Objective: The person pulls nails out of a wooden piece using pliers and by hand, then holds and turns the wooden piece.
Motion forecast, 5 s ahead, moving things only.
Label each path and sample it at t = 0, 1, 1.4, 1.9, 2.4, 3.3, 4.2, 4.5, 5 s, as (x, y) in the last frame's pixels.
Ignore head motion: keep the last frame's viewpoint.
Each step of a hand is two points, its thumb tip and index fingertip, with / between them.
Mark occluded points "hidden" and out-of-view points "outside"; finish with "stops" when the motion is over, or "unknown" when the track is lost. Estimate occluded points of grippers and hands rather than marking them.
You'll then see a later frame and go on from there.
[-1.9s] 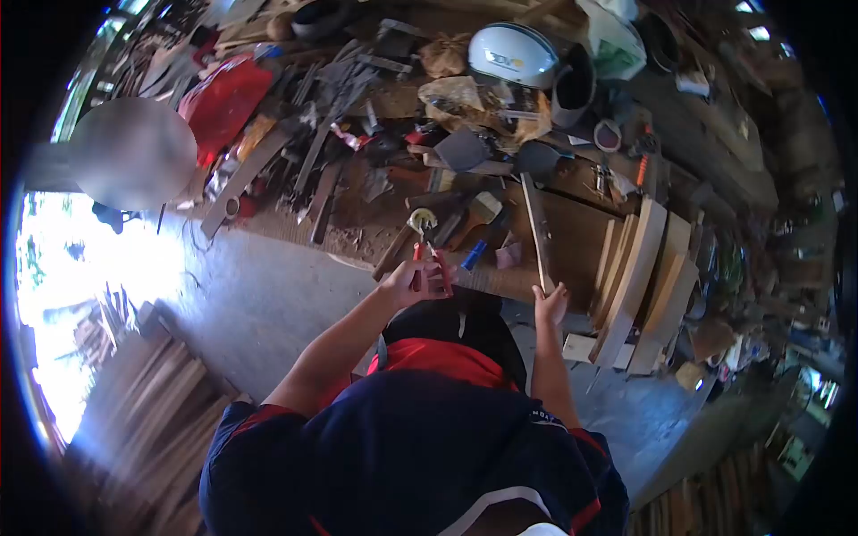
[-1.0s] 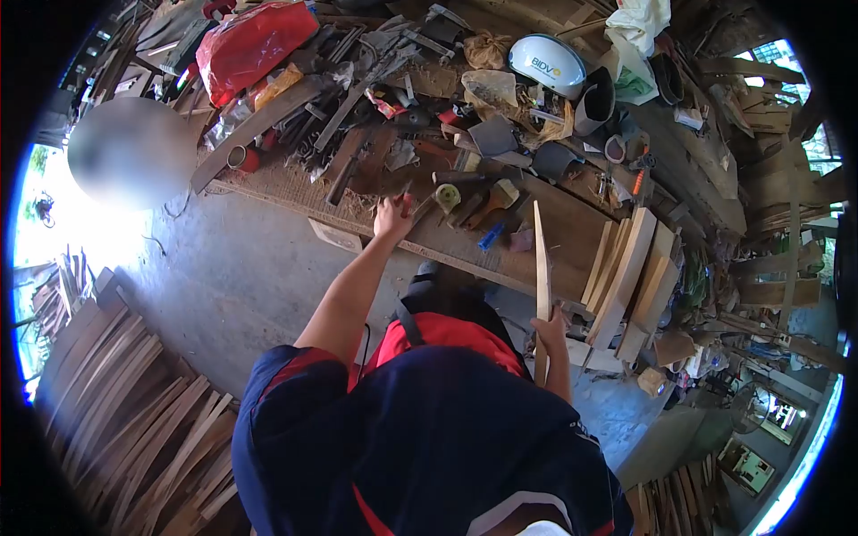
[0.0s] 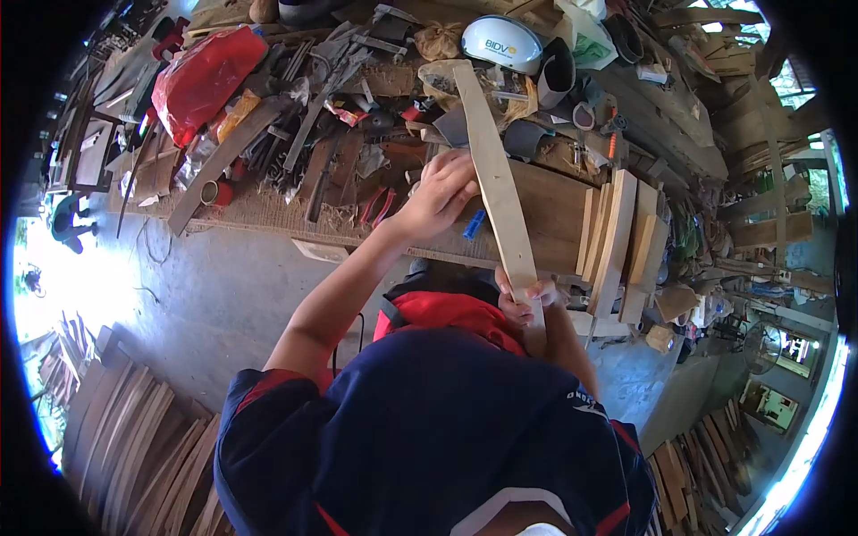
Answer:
long shaped pale wooden piece: (501, 201) (500, 240) (541, 247) (592, 220) (527, 120) (500, 78) (609, 121) (581, 144) (590, 182)
left hand: (473, 183)/(485, 166) (485, 277)/(490, 268) (535, 269)/(534, 287) (584, 251)/(582, 271) (457, 121)/(496, 118) (523, 160)/(528, 122) (596, 204)/(598, 129) (607, 207)/(553, 130) (335, 189)/(366, 180)
right hand: (537, 293)/(505, 290) (498, 275)/(505, 261) (518, 278)/(523, 269) (561, 285)/(559, 260) (536, 248)/(535, 237) (523, 278)/(540, 225) (504, 282)/(515, 239) (535, 264)/(541, 246) (560, 272)/(571, 264)

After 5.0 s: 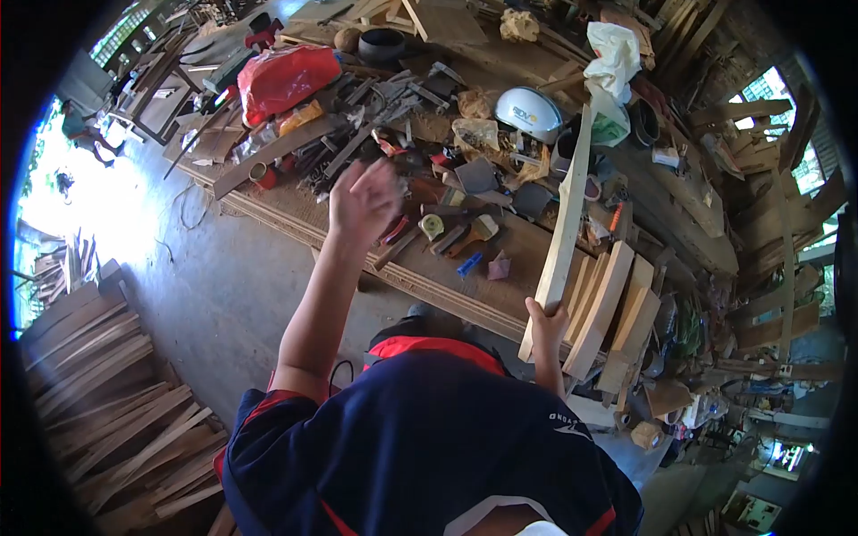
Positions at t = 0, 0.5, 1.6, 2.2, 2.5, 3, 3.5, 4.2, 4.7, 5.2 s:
long shaped pale wooden piece: (568, 221) (552, 249) (536, 300) (537, 292) (545, 306) hidden hidden hidden hidden hidden
left hand: (353, 163)/(376, 159) (339, 193)/(340, 186) (405, 189)/(431, 183) (302, 145)/(315, 154) (155, 165)/(174, 157) (132, 195)/(149, 178) (112, 206)/(127, 187) unknown
right hand: (529, 300)/(543, 298) (538, 325)/(555, 332) (532, 352)/(524, 354) (531, 349)/(525, 347) (535, 356)/(530, 355) unknown

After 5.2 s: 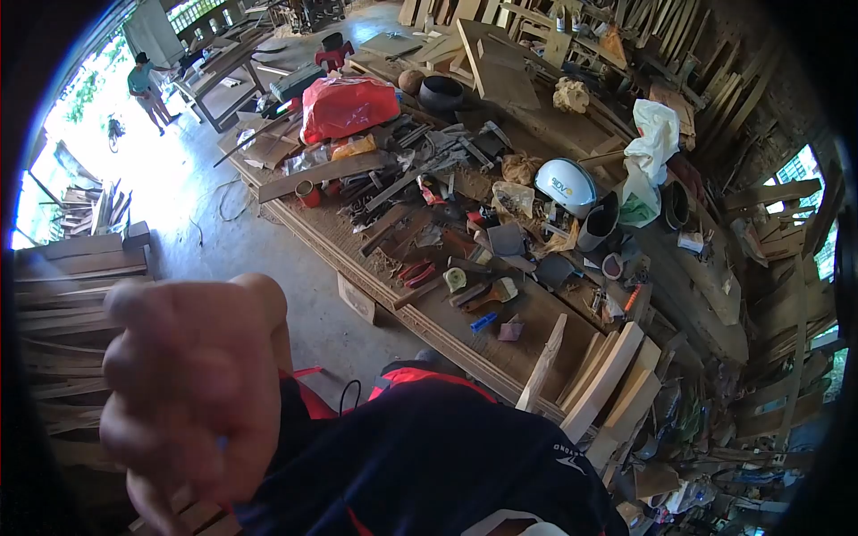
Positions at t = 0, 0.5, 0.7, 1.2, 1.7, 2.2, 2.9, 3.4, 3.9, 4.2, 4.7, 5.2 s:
long shaped pale wooden piece: hidden hidden hidden hidden hidden hidden (543, 372) (534, 376) (530, 389) (526, 382) (527, 379) (536, 371)
red-handled pliers: (420, 273) (420, 273) (420, 273) (420, 273) (420, 273) (420, 273) (420, 273) (420, 273) (428, 269) (431, 262) (424, 242) (462, 240)
left hand: (204, 498)/outside (295, 258)/(295, 193) (234, 139)/(245, 95) (182, 183)/(195, 179) (180, 194)/(194, 188) (296, 194)/(312, 197) (414, 297)/(409, 288) (412, 303)/(411, 289) (425, 280)/(421, 270) (431, 279)/(424, 272) (427, 257)/(426, 260) (445, 257)/(462, 247)

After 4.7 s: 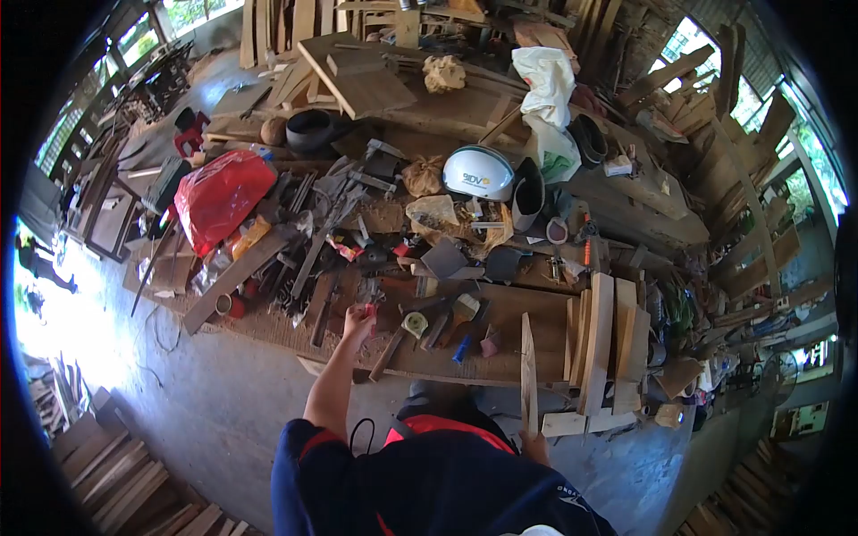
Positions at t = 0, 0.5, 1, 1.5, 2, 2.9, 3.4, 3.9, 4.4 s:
long shaped pale wooden piece: (528, 378) (532, 366) (561, 343) (570, 332) (574, 349) (561, 343) (530, 330) (526, 326) (526, 318)
red-handled pliers: (367, 307) (416, 310) (548, 362) (581, 368) (557, 384) (526, 384) (490, 342) (497, 321) (503, 332)
left hand: (377, 317)/(378, 320) (403, 330)/(413, 309) (519, 391)/(531, 374) (543, 391)/(536, 391) (518, 399)/(516, 402) (511, 395)/(513, 400) (491, 348)/(487, 356) (502, 320)/(504, 321) (500, 331)/(507, 326)
right hand: (519, 432)/(531, 438) (526, 416)/(534, 422) (563, 410)/(571, 413) (586, 404)/(598, 400) (599, 417)/(616, 406) (597, 411)/(612, 400) (554, 403)/(566, 400) (527, 406)/(537, 393) (544, 400)/(560, 385)

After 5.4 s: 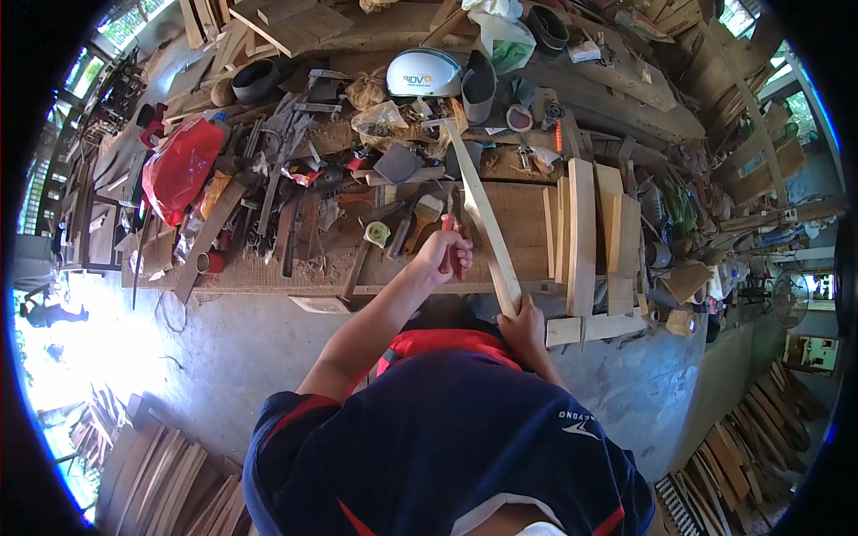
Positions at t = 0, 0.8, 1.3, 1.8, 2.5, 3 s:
long shaped pale wooden piece: (485, 221) (512, 215) (509, 213) (545, 224) stops
red-handled pliers: (449, 225) (482, 224) (476, 218) (490, 233) stops
left hand: (466, 241)/(461, 235) (490, 252)/(495, 236) (495, 235)/(487, 232) (500, 246)/(497, 253) (504, 255)/(503, 248) (508, 244)/(507, 249)
right hand: (504, 314)/(519, 304) (506, 324)/(513, 311) (505, 309)/(508, 305) (552, 261)/(529, 255) (525, 250)/(526, 253) (528, 249)/(532, 247)

